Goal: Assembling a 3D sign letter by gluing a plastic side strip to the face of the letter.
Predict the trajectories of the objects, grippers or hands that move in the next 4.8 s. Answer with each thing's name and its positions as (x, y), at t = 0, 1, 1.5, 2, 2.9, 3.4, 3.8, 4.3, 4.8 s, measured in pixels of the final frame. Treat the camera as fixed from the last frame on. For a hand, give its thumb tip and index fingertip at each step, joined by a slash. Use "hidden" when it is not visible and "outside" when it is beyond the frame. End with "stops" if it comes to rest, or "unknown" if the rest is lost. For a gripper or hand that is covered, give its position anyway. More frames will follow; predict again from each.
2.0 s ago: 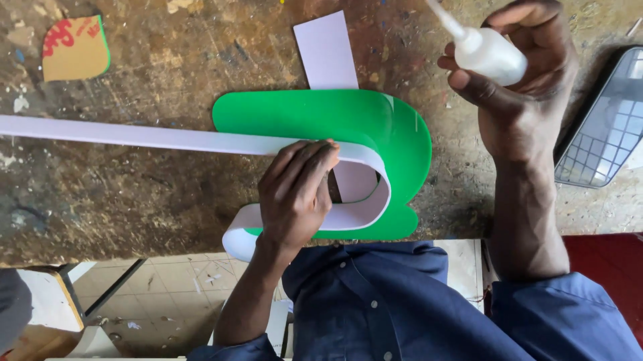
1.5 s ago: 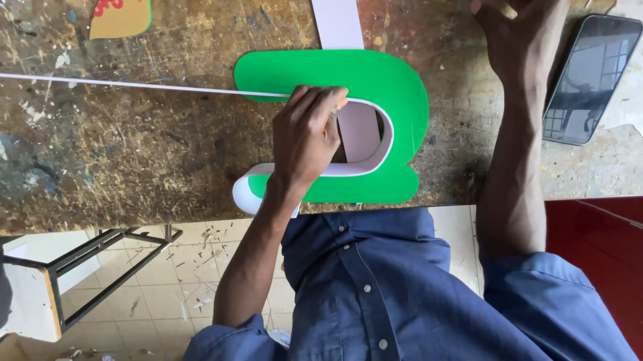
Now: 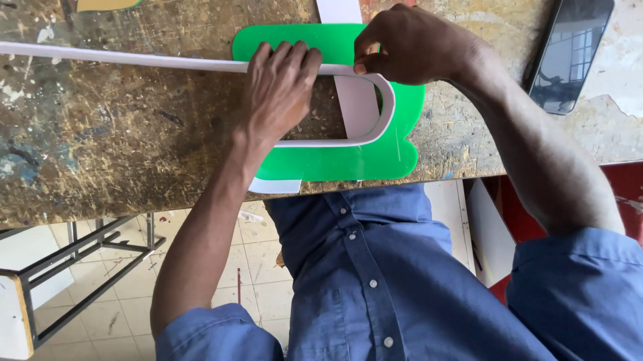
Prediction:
green acrylic letter face: (402, 105) (428, 117) (429, 115) (429, 115) (430, 115) (425, 125) (426, 112) (424, 116) (423, 101)
long white plastic strip: (271, 68) (304, 57) (305, 62) (305, 61) (310, 61) (305, 60) (304, 60) (297, 61) (298, 61)
left hand: (298, 74)/(312, 56) (345, 62)/(349, 58) (353, 62)/(360, 61) (351, 65)/(357, 61) (351, 65)/(361, 63) (361, 74)/(358, 71) (353, 71)/(354, 71) (350, 66)/(351, 72) (345, 62)/(350, 69)
right hand: (357, 66)/(359, 67) (394, 73)/(390, 74) (393, 74)/(384, 62) (373, 71)/(373, 72) (374, 70)/(383, 69) (373, 72)/(382, 72) (422, 55)/(418, 65) outside outside

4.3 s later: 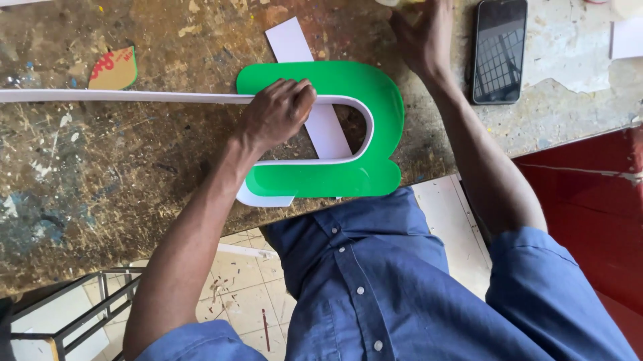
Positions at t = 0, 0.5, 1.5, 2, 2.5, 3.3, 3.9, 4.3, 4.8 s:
white glue bottle: (400, 2) (351, 6) (350, 41) (346, 41) (348, 43) (358, 42) (375, 1) outside outside
green acrylic letter face: (382, 125) (376, 112) (323, 66) (317, 60) (317, 63) (323, 66) (362, 91) (372, 106) (381, 140)
long white plastic strip: (261, 99) (260, 99) (252, 83) (250, 73) (247, 77) (245, 80) (246, 94) (240, 99) (246, 96)
left hand: (308, 95)/(309, 99) (302, 93)/(306, 97) (309, 85)/(304, 97) (295, 70)/(299, 84) (292, 75)/(293, 92) (298, 79)/(295, 95) (295, 98)/(295, 99) (293, 101)/(291, 96) (289, 108)/(300, 91)
right hand: (389, 11)/outside (329, 16)/(352, 1) (335, 45)/(341, 38) (333, 43)/(337, 37) (335, 46)/(338, 41) (345, 50)/(346, 41) (360, 13)/outside outside (337, 91)/(323, 90)

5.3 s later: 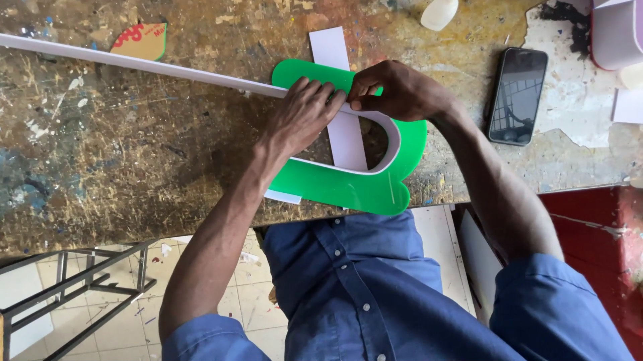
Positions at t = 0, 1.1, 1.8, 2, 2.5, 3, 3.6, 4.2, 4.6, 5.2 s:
green acrylic letter face: (405, 150) (404, 157) (405, 170) (418, 178) (423, 176) (428, 163) (428, 146) (429, 139) (430, 141) (429, 144)
long white plastic strip: (286, 94) (271, 90) (279, 91) (292, 89) (291, 85) stops
left hand: (323, 103)/(336, 95) (295, 98)/(315, 86) (307, 101)/(316, 97) (323, 104)/(334, 100) (318, 100)/(334, 79) (312, 106)/(317, 86) (325, 93)/(327, 94) (322, 91)/(327, 91) stops
right hand: (352, 106)/(351, 107) (354, 106)/(349, 108) (366, 108)/(362, 111) (386, 116)/(384, 121) (386, 116)/(382, 123) (382, 119)/(375, 121) (376, 117)/(351, 102) (366, 113)/(345, 90) (366, 113)/(345, 92) (365, 116)/(346, 95)

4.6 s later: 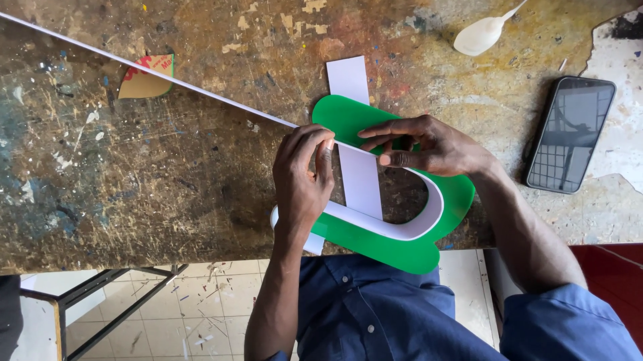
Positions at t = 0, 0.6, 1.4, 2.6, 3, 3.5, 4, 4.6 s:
white glue bottle: (480, 34) (480, 34) (480, 34) (385, 64) (403, 100) (389, 103) (386, 106) (401, 102)
green acrylic letter face: (452, 203) (451, 204) (448, 192) (445, 188) (437, 163) (416, 142) (445, 162) (443, 156)
right hand: (381, 161)/(359, 135) (380, 164)/(360, 136) (409, 118)/(404, 108) (383, 83)/(391, 58) (391, 105)/(396, 91) (382, 110)/(380, 97) (380, 113)/(376, 99) (392, 109)/(392, 99)

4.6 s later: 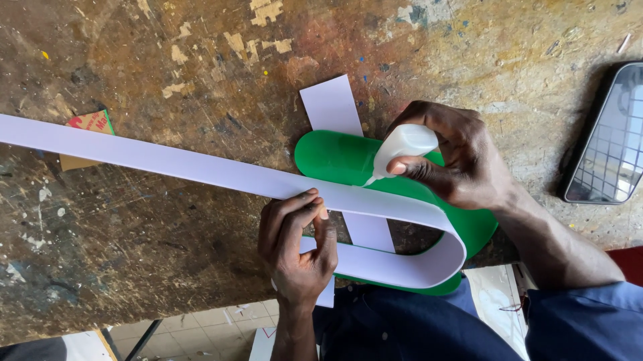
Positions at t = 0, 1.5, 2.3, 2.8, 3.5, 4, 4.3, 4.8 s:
white glue bottle: (402, 148) (488, 53) (497, 38) stops
green acrylic letter face: (462, 221) (473, 245) (473, 315) (472, 285) (470, 285) (470, 287) (471, 285) (408, 215)
long white plastic strip: (288, 187) (292, 202) (309, 211) (302, 178) (302, 174) (302, 180) (301, 176) (297, 177)
left hand: (318, 206)/(322, 204) (317, 216)/(321, 208) (338, 210)/(347, 214) (310, 191)/(327, 184) (304, 192)/(326, 189) (297, 197)/(324, 194) (300, 193)/(324, 189) (303, 190)/(324, 187)
right hand: (391, 167)/(388, 142) (470, 71)/(492, 32) (414, 236)/(399, 227) (382, 203)/(381, 191) (387, 203)/(382, 196) (380, 213)/(373, 205) (382, 209)/(373, 201) (379, 217)/(376, 199)

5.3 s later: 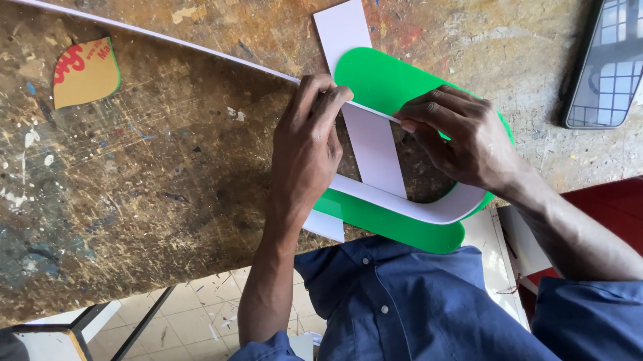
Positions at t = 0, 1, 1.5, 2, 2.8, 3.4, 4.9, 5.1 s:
green acrylic letter face: (412, 90) (536, 155) (546, 145) (545, 146) (543, 148) (543, 103) (548, 125) (546, 139)
long white plastic strip: (320, 90) (356, 92) (347, 99) (347, 96) (343, 98) (329, 98) (339, 91) (347, 96)
left hand: (317, 120)/(347, 101) (321, 111)/(350, 79) (330, 102)/(329, 101) (332, 102)/(352, 99) (357, 96)/(356, 99) (364, 97)/(355, 109) (357, 101)/(363, 102) (359, 96)/(363, 104)
right hand: (408, 120)/(399, 120) (443, 76)/(428, 77) (454, 77)/(414, 76) (448, 83)/(410, 80) (451, 82)/(417, 81) (409, 109)/(400, 80) (381, 92)/(385, 59) (379, 88)/(376, 50)

